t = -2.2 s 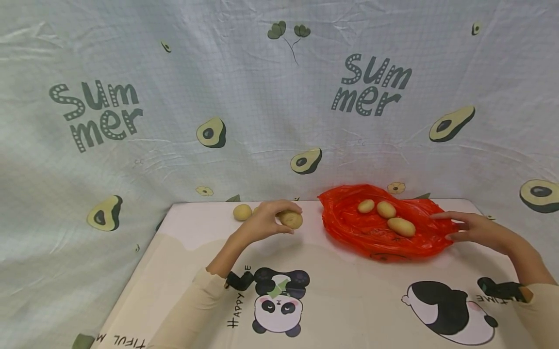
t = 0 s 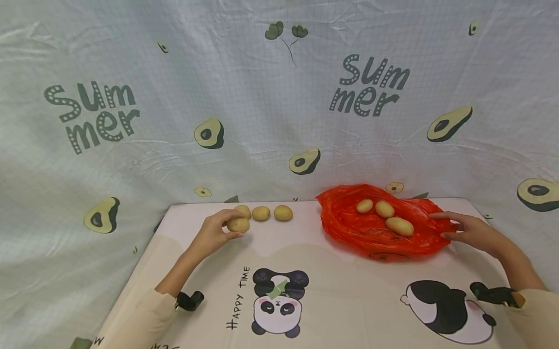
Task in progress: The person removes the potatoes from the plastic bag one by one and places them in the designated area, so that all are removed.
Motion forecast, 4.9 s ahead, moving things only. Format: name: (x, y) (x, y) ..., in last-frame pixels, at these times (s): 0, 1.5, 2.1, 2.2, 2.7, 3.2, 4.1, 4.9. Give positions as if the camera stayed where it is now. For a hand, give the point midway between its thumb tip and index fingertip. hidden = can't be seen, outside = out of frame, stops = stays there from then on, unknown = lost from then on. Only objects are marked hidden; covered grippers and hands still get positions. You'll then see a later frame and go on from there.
left hand: (241, 226) (231, 229) (233, 228) (233, 228) (234, 229) (235, 228) (237, 221) (291, 217)

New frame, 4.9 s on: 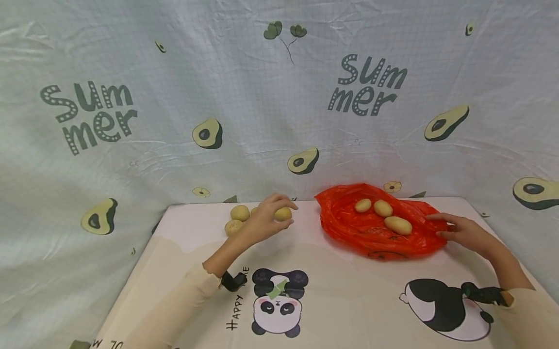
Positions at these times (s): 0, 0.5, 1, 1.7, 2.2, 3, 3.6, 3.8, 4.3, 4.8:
left hand: (291, 216) (321, 211) (342, 205) (363, 200) (371, 199) (375, 199) (380, 205) (382, 209) (378, 213) (378, 205)

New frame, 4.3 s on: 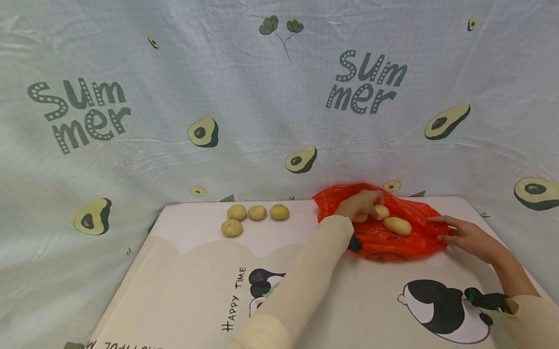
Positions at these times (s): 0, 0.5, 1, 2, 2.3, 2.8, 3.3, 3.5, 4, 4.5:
oval yellow potato: (380, 211) (376, 204) (359, 207) (331, 214) (318, 220) (301, 221) (289, 221) (285, 221) (275, 224) (268, 224)
left hand: (377, 213) (377, 205) (360, 207) (335, 216) (322, 221) (306, 222) (292, 224) (288, 223) (279, 224) (271, 225)

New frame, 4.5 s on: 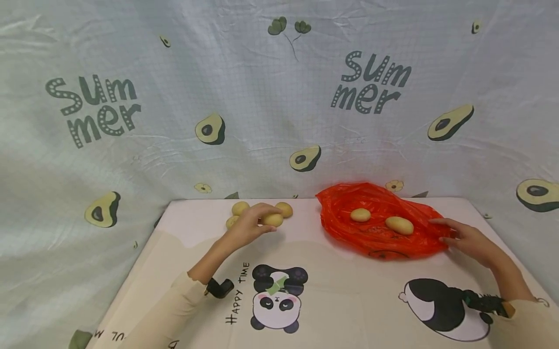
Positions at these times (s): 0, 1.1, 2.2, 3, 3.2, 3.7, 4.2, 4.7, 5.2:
oval yellow potato: (273, 220) (258, 221) (257, 221) (257, 225) (257, 224) stops
left hand: (275, 222) (261, 223) (260, 222) (259, 225) (259, 224) (262, 220) (302, 219) (351, 215) (364, 206)

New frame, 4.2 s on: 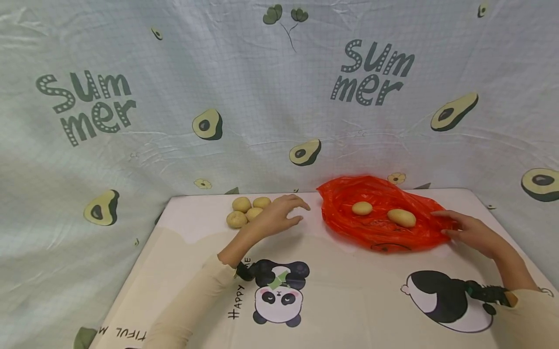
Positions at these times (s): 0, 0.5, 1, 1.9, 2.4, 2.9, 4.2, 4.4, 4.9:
small oval yellow potato: (362, 208) (362, 208) (362, 208) (362, 208) (365, 209) (368, 207) (318, 225) (315, 226) (308, 222)
left hand: (302, 214) (352, 210) (365, 200) (367, 210) (368, 213) (368, 212) (319, 231) (315, 232) (309, 227)

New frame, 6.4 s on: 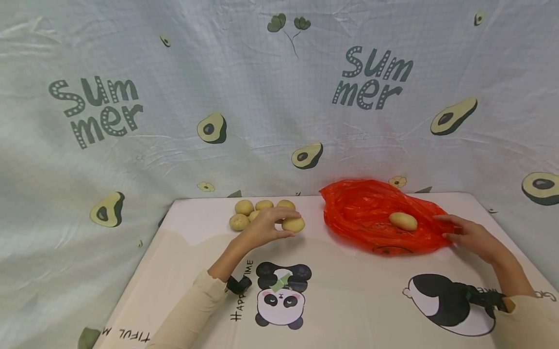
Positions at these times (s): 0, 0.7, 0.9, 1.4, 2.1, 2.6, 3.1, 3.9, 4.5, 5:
small oval yellow potato: (293, 224) (286, 223) (284, 222) (283, 220) (284, 220) (285, 220) (283, 220) (282, 220) stops
left hand: (294, 226) (287, 224) (286, 224) (285, 222) (285, 222) (285, 222) (283, 221) (282, 221) stops

